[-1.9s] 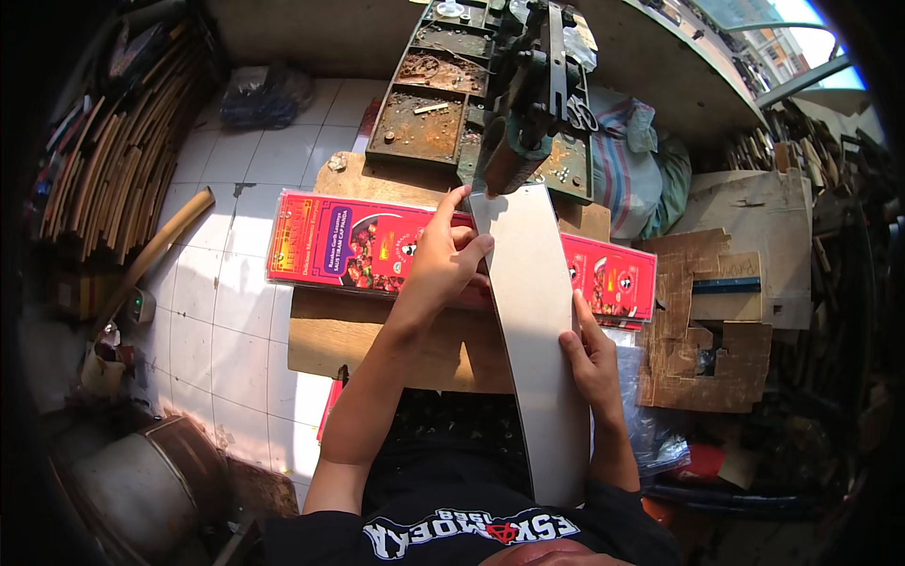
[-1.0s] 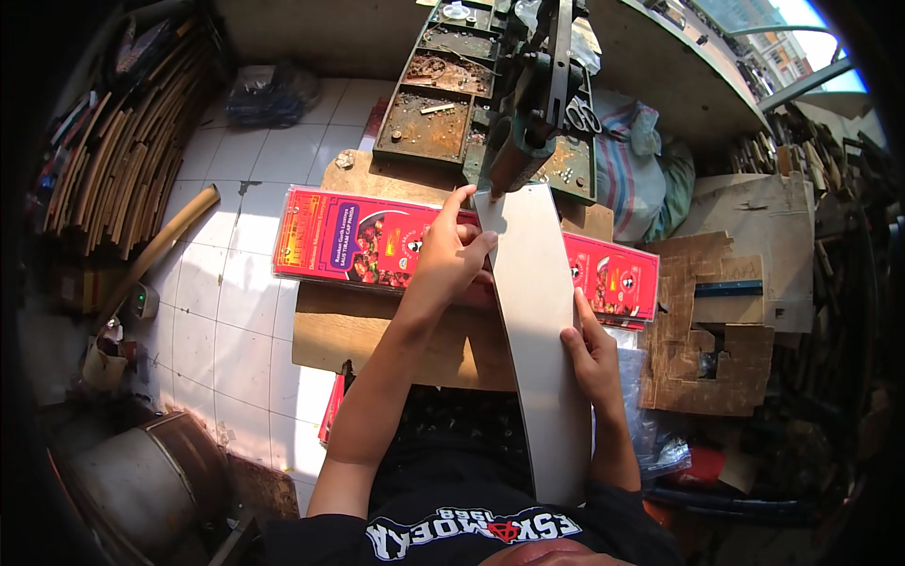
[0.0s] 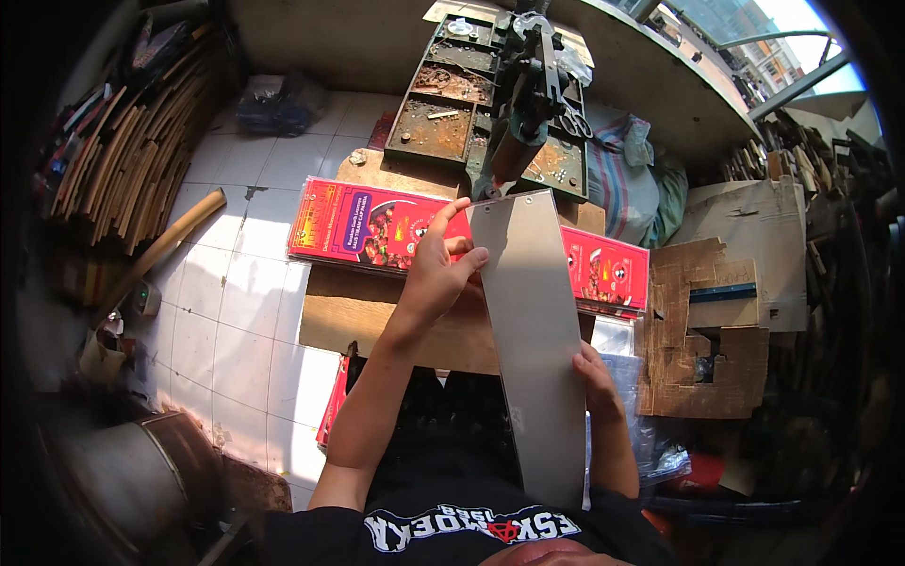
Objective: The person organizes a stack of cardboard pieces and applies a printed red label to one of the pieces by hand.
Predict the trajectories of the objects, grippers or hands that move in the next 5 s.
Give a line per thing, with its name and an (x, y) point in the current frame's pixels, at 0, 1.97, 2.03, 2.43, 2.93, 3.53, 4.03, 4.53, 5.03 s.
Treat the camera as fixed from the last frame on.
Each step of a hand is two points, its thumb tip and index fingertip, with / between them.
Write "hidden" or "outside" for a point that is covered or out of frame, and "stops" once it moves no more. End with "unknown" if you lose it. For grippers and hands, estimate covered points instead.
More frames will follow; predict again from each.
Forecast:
red printed cardboard strip with grey back: (534, 333) (511, 413) (506, 410) (499, 365) (497, 249) (491, 265) (482, 251) stops
left hand: (485, 253)/(468, 204) (346, 395)/(356, 395) (340, 396)/(350, 396) (299, 360)/(315, 359) (296, 333)/(302, 321) (325, 295)/(306, 271) (312, 247)/(295, 229) (319, 201)/(323, 207) (322, 195)/(332, 207)
right hand: (574, 356)/(553, 332) (513, 438)/(503, 401) (509, 436)/(498, 398) (509, 399)/(489, 351) (499, 299)/(490, 237) (520, 303)/(530, 266) (618, 267)/(645, 259) (622, 269)/(618, 267) (625, 262)/(613, 261)

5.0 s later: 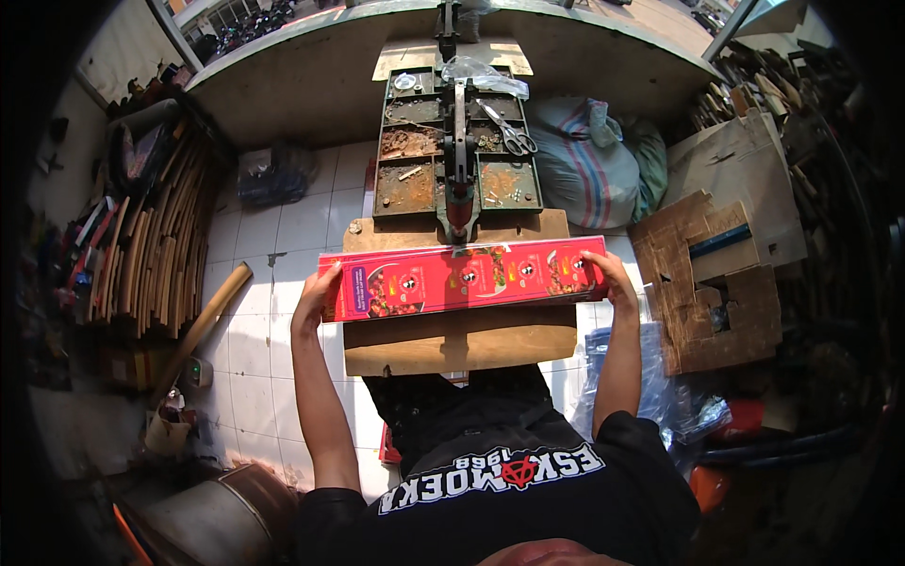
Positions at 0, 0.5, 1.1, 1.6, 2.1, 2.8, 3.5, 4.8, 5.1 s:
left hand: (337, 264)/(348, 269) (330, 278)/(334, 274) (335, 309)/(318, 274) (317, 309)/(316, 272) (319, 285)/(318, 271) (319, 290)/(309, 269) (309, 301)/(319, 272) (280, 314)/(316, 281) (281, 315)/(312, 275)
right hand: (591, 253)/(583, 254) (609, 243)/(589, 250) (652, 281)/(624, 271) (649, 284)/(625, 265) (627, 271)/(623, 263) (626, 274)/(629, 257) (649, 276)/(621, 255) (651, 270)/(614, 252) (654, 268)/(613, 245)

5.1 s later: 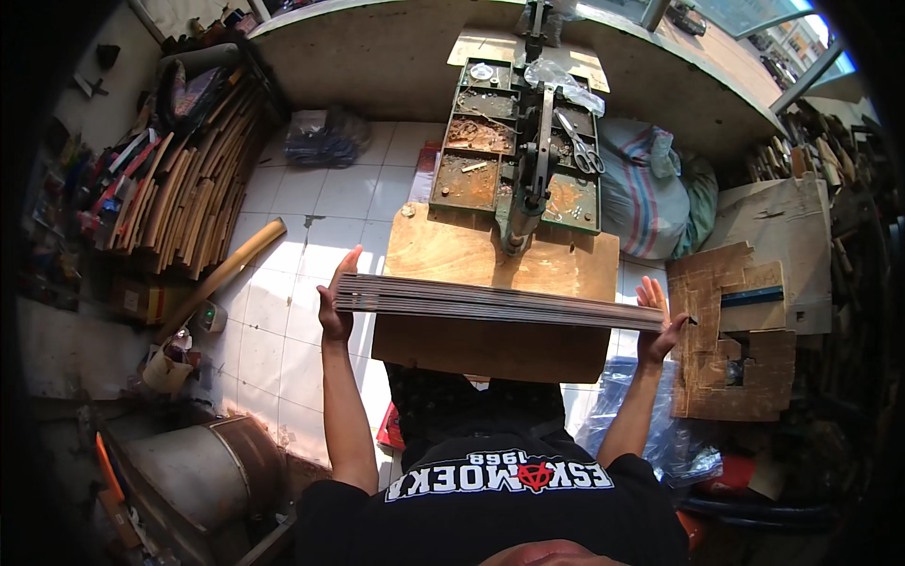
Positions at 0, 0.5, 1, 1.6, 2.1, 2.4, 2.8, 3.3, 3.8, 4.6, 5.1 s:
right hand: (690, 313)/(655, 281) (689, 307)/(650, 277) (689, 308)/(652, 277) (688, 309)/(648, 294) (692, 311)/(650, 305) (692, 312)/(651, 306) (691, 312)/(652, 307) (688, 310)/(648, 305) (686, 309)/(645, 307) (653, 318)/(645, 301) (657, 310)/(650, 297)

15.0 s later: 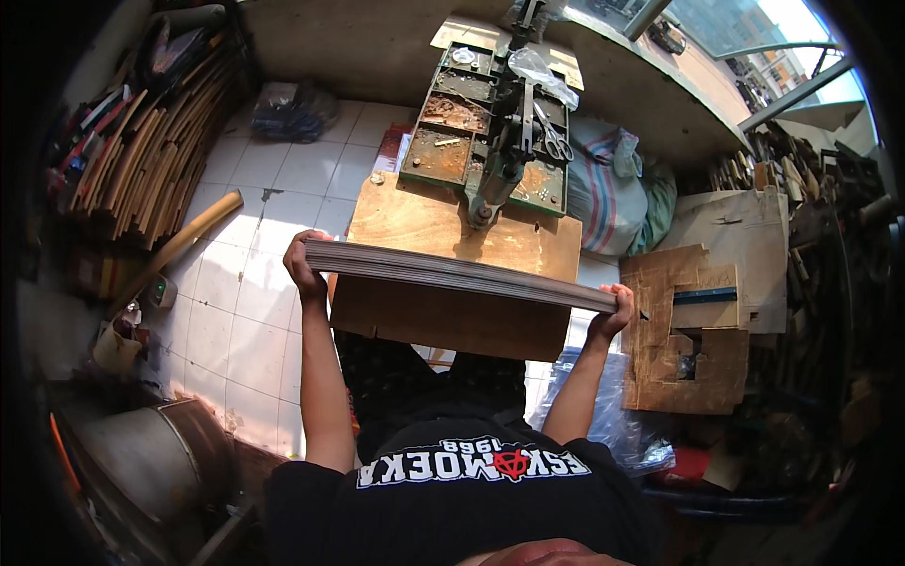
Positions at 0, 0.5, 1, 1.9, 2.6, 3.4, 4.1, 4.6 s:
right hand: (624, 291)/(618, 287) (624, 292)/(616, 287) (624, 290)/(616, 285) (623, 284)/(614, 278) (622, 282)/(611, 278) (624, 290)/(613, 287) (628, 287)/(615, 283) (645, 308)/(617, 286)

